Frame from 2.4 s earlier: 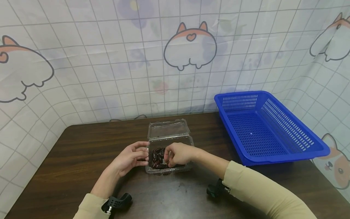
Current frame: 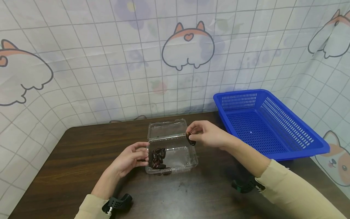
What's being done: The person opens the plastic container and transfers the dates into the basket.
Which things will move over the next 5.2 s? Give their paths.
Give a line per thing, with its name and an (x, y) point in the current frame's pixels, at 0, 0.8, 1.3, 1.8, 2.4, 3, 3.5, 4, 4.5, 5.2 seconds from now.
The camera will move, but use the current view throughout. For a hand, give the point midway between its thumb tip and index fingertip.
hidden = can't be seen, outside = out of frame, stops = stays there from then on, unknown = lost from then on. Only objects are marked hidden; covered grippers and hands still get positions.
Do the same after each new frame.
dark brown date: (191, 139) (206, 131) (218, 126) (232, 126) (239, 126) (243, 129) (250, 140) (258, 153) stops
right hand: (187, 135) (203, 127) (215, 122) (228, 122) (236, 121) (239, 125) (238, 126) (234, 125) (227, 123) (207, 128)

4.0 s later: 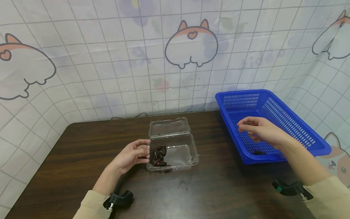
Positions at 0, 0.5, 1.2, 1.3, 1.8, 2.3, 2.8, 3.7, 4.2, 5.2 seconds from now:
right hand: (236, 125) (229, 123) (209, 127) (206, 128) (187, 136) (175, 140) (168, 144) (162, 147) (161, 149) (161, 150)

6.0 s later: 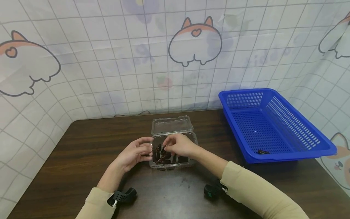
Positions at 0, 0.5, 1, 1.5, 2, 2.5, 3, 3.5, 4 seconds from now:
dark brown date: (163, 151) (166, 148) (168, 145) (171, 138) (181, 131) (200, 126) (219, 123) (239, 123) (248, 127)
right hand: (164, 146) (167, 142) (169, 140) (173, 134) (184, 127) (202, 122) (220, 119) (240, 120) (248, 123)

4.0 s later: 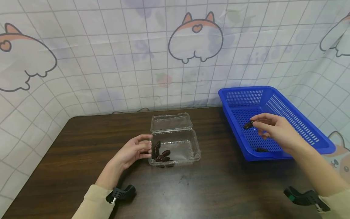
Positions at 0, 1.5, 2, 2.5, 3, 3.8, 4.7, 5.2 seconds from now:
dark brown date: (248, 125) (257, 148) stops
right hand: (248, 122) (214, 120) (194, 124) (179, 132) (172, 138) (166, 146) (166, 151) (165, 153)

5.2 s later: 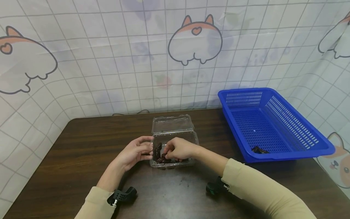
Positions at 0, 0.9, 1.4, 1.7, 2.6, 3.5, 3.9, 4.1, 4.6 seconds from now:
dark brown date: (165, 156) (165, 154) (164, 152) (164, 148) (177, 139) (204, 131) (223, 121) (234, 119) (249, 122)
right hand: (165, 155) (166, 152) (165, 149) (164, 146) (176, 137) (202, 129) (219, 120) (229, 118) (245, 120)

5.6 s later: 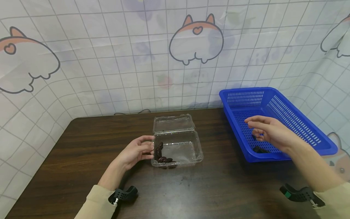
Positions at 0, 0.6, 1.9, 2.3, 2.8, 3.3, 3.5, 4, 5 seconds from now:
right hand: (244, 122) (232, 120) (193, 134) (185, 140) (177, 147) (173, 149) (172, 150) (169, 153) (168, 157)

